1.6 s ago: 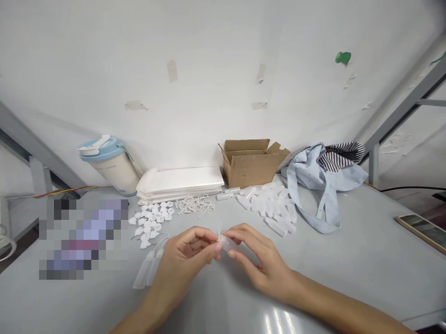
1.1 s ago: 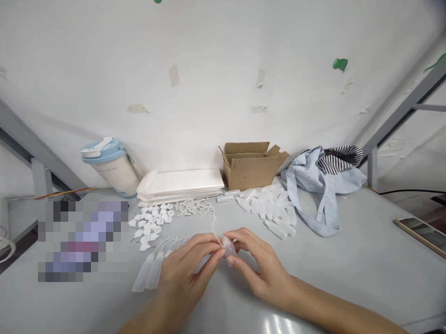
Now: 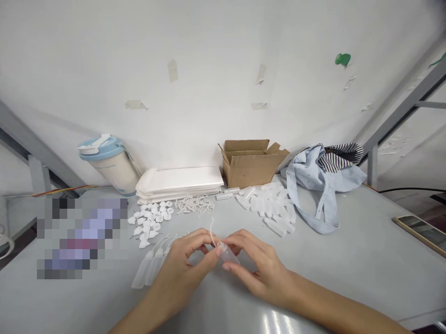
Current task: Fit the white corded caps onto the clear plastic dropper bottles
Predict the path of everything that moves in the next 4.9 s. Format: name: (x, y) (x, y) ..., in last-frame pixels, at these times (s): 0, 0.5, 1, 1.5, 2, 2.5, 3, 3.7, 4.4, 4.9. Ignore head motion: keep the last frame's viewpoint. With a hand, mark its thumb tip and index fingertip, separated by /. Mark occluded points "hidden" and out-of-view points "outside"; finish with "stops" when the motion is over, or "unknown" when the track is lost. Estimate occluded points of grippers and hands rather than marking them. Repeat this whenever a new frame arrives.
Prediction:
clear plastic dropper bottle: (228, 254) (227, 243) (218, 252) (189, 263) (185, 268) stops
white corded cap: (220, 246) (223, 233) (218, 237) hidden hidden hidden (186, 250) stops
left hand: (222, 246)/(226, 255) (213, 246)/(221, 231) (214, 255)/(223, 233) (178, 271)/(196, 254) (170, 276)/(193, 260) (161, 280)/(191, 254) (179, 282)/(188, 251) (178, 278)/(191, 260) (173, 278)/(186, 260) (160, 279)/(181, 255)
right hand: (228, 267)/(220, 245) (227, 254)/(224, 235) (226, 261)/(220, 235) (231, 246)/(225, 239) (230, 247)/(225, 241) (231, 246)/(224, 240) (221, 287)/(206, 268) (220, 284)/(207, 266) (221, 286)/(206, 268) (218, 303)/(201, 270)

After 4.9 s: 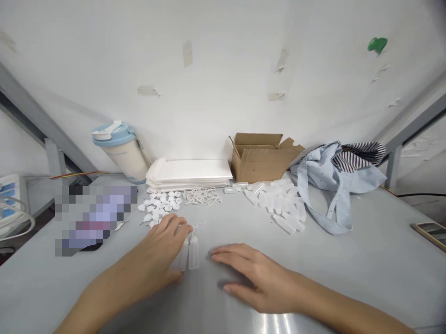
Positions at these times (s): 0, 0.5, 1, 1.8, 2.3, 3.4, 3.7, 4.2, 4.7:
left hand: (169, 265)/(189, 244) (177, 265)/(190, 238) (210, 220)/(208, 216) (196, 194)/(202, 201) (193, 202)/(191, 201) stops
right hand: (227, 293)/(210, 260) outside/(197, 280) (238, 238)/(231, 215) (251, 217)/(249, 208) (249, 221)/(245, 211) (195, 270)/(193, 240) (192, 286)/(195, 243) (194, 274)/(198, 248) (190, 281)/(195, 247)

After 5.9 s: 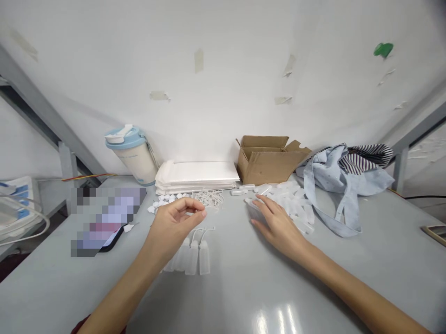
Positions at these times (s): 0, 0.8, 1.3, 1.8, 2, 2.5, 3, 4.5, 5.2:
clear plastic dropper bottle: (251, 202) (247, 223) (242, 233) (246, 234) (248, 240) (248, 244) (245, 250) (243, 239) (238, 253)
white corded cap: (206, 211) (216, 216) (221, 221) (222, 226) (235, 234) (237, 237) (237, 235) (242, 229) (235, 236)
left hand: (206, 210)/(202, 211) (213, 211)/(209, 214) (218, 216)/(216, 218) (228, 225)/(223, 222) (236, 230)/(234, 237) (237, 236)/(237, 240) (238, 236)/(236, 238) (234, 252)/(247, 235) (233, 263)/(246, 237)
right hand: (254, 217)/(250, 203) (247, 226)/(243, 214) (244, 243)/(233, 218) (246, 242)/(233, 227) (246, 247)/(229, 232) (245, 250)/(232, 234) (242, 247)/(233, 235) (239, 251)/(230, 230) (239, 246)/(222, 240)

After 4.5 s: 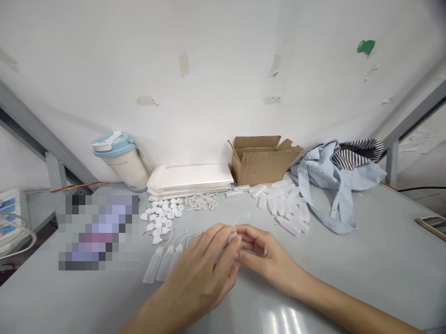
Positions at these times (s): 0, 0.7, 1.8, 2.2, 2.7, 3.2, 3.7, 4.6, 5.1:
clear plastic dropper bottle: (233, 243) (229, 258) (208, 266) stops
white corded cap: (234, 233) (227, 241) (212, 247) (207, 249) (207, 249) (207, 249) (207, 249) hidden hidden
clear plastic dropper bottle: hidden hidden hidden hidden (255, 195) (246, 215) (250, 216) (234, 242) (238, 245)
white corded cap: hidden hidden hidden hidden hidden (210, 205) (194, 207) (220, 236) (226, 237)
left hand: (228, 257)/(240, 239) (226, 268)/(238, 241) (201, 277)/(217, 257) (187, 216)/(197, 216) (207, 226)/(218, 214) (217, 221)/(217, 214) (196, 210)/(192, 208) (222, 229)/(224, 230) (224, 230)/(229, 243)
right hand: (231, 256)/(222, 234) (231, 251)/(214, 246) (233, 242)/(227, 232) (249, 216)/(243, 207) (258, 211)/(252, 202) (249, 220)/(240, 217) (257, 227)/(236, 218) (240, 251)/(244, 254) (240, 254)/(238, 243)

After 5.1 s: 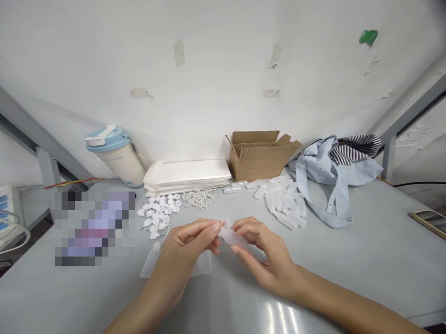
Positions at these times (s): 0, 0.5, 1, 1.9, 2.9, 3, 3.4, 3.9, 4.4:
clear plastic dropper bottle: (235, 239) (234, 238) (235, 238) (231, 243) (213, 255) (212, 255) (214, 256) (215, 256) (217, 251)
white corded cap: (223, 232) (222, 230) (227, 231) (228, 232) (213, 236) (213, 236) (214, 237) (214, 238) (214, 241)
left hand: (221, 225)/(226, 238) (222, 224)/(222, 232) (227, 236)/(226, 232) (228, 248)/(231, 230) (210, 264)/(217, 245) (210, 263)/(218, 245) (213, 266)/(219, 246) (208, 266)/(217, 248) (219, 253)/(216, 236)
right hand: (238, 248)/(235, 238) (238, 251)/(228, 229) (239, 249)/(227, 231) (231, 242)/(224, 233) (229, 244)/(216, 235) (229, 243)/(217, 237) (228, 252)/(215, 247) (225, 263)/(216, 248) (229, 254)/(220, 243)

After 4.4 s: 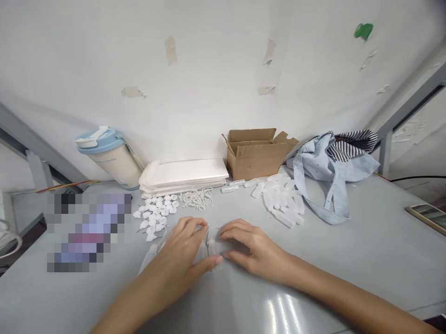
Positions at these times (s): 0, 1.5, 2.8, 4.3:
clear plastic dropper bottle: hidden (232, 190) (234, 229) (231, 240)
left hand: (217, 253)/(214, 236) (194, 210)/(202, 194) (221, 233)/(223, 241) (228, 236)/(221, 240)
right hand: (226, 254)/(217, 243) (228, 220)/(224, 199) (234, 230)/(224, 225) (233, 243)/(223, 235)

